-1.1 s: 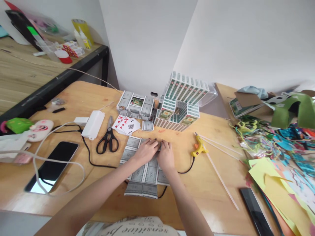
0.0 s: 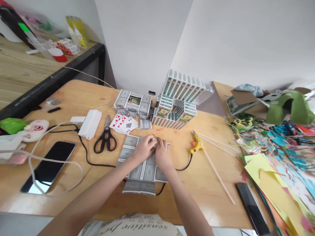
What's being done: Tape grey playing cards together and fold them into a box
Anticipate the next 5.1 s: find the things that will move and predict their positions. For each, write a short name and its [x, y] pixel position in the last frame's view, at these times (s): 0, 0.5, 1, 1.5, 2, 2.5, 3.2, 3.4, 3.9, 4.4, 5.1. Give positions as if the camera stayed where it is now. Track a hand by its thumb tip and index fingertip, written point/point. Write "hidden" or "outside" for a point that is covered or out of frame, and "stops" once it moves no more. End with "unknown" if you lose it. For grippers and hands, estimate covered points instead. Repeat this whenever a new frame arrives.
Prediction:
sheet of taped grey playing cards: [143, 163] [142, 163] [140, 160] [141, 161] [141, 159] [142, 157] [154, 157] stops
left hand: [153, 147]/[156, 144] [155, 144]/[155, 144] [155, 140]/[155, 143] [152, 140]/[155, 142] [153, 139]/[155, 139] [158, 139]/[156, 134] [159, 127]/[163, 127] [158, 126]/[162, 127] [160, 134]/[163, 122] [163, 153]/[159, 139] [163, 152]/[161, 140]
right hand: [158, 150]/[155, 141] [161, 143]/[157, 143] [161, 143]/[157, 143] [161, 142]/[159, 144] [157, 140]/[157, 144] [163, 145]/[165, 143] [170, 140]/[168, 137] [170, 141]/[169, 137] [169, 139]/[168, 135] [170, 139]/[167, 138] [172, 138]/[171, 139]

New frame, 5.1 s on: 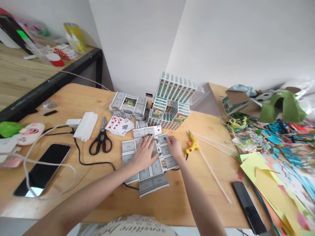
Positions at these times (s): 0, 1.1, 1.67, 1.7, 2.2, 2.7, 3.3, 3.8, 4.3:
left hand: [158, 153]/[156, 140] [146, 127]/[151, 127] [148, 127]/[152, 128] [148, 127]/[152, 128] [145, 132]/[151, 130] [144, 135]/[151, 134] [146, 131]/[150, 131] [146, 132]/[151, 131] [145, 132]/[150, 127]
right hand: [167, 139]/[166, 140] [166, 138]/[165, 135] [167, 135]/[164, 134] [168, 135]/[164, 135] [163, 134]/[157, 132] [160, 138]/[154, 135] [157, 134]/[153, 134] [157, 133]/[154, 133] [161, 133]/[158, 134]

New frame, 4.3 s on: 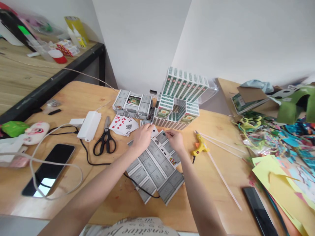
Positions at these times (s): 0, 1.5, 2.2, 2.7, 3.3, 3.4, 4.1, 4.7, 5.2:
sheet of taped grey playing cards: [153, 161] [151, 162] [151, 161] [152, 161] [153, 163] [153, 163] [153, 165] [154, 169] [152, 171]
left hand: [150, 133]/[155, 127] [152, 129]/[153, 124] [149, 130]/[152, 130] [150, 130]/[154, 132] [151, 135]/[156, 133] [151, 136]/[155, 135] [152, 136]/[156, 135] [149, 141]/[152, 144] [146, 148]/[152, 152]
right hand: [166, 134]/[163, 134] [167, 134]/[166, 134] [168, 134]/[167, 135] [166, 133]/[164, 134] [163, 135]/[159, 135] [163, 135]/[160, 135] [162, 136]/[159, 135] [162, 144]/[159, 145] [161, 154]/[157, 155]

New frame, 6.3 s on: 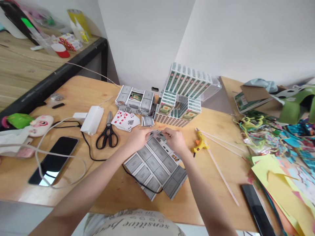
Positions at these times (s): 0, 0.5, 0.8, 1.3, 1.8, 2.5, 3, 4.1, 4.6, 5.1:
left hand: [149, 134]/[156, 131] [149, 137]/[154, 134] [149, 137]/[155, 134] [147, 138]/[154, 134] [156, 144]/[162, 139] [161, 165]/[157, 147] [152, 129]/[154, 127] [153, 129]/[157, 128] [154, 133]/[160, 132] [153, 146]/[159, 143]
right hand: [165, 134]/[161, 136] [163, 134]/[160, 136] [164, 136]/[161, 139] [163, 136]/[160, 139] [166, 133]/[163, 134] [166, 141]/[163, 131] [167, 138]/[164, 135] [170, 137]/[166, 134] [169, 137]/[164, 135] [179, 144]/[170, 141]

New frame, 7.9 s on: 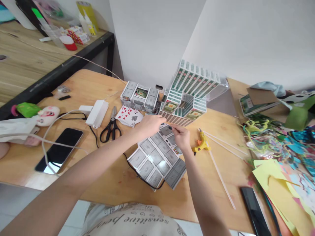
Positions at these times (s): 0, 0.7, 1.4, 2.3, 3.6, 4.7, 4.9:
left hand: [157, 125]/[162, 126] [154, 126]/[160, 125] [154, 131]/[159, 131] [153, 133]/[159, 130] [153, 132]/[159, 129] unknown
right hand: [173, 129]/[168, 127] [170, 132]/[164, 129] [167, 133]/[162, 130] [166, 134]/[163, 133] [167, 136]/[162, 131] stops

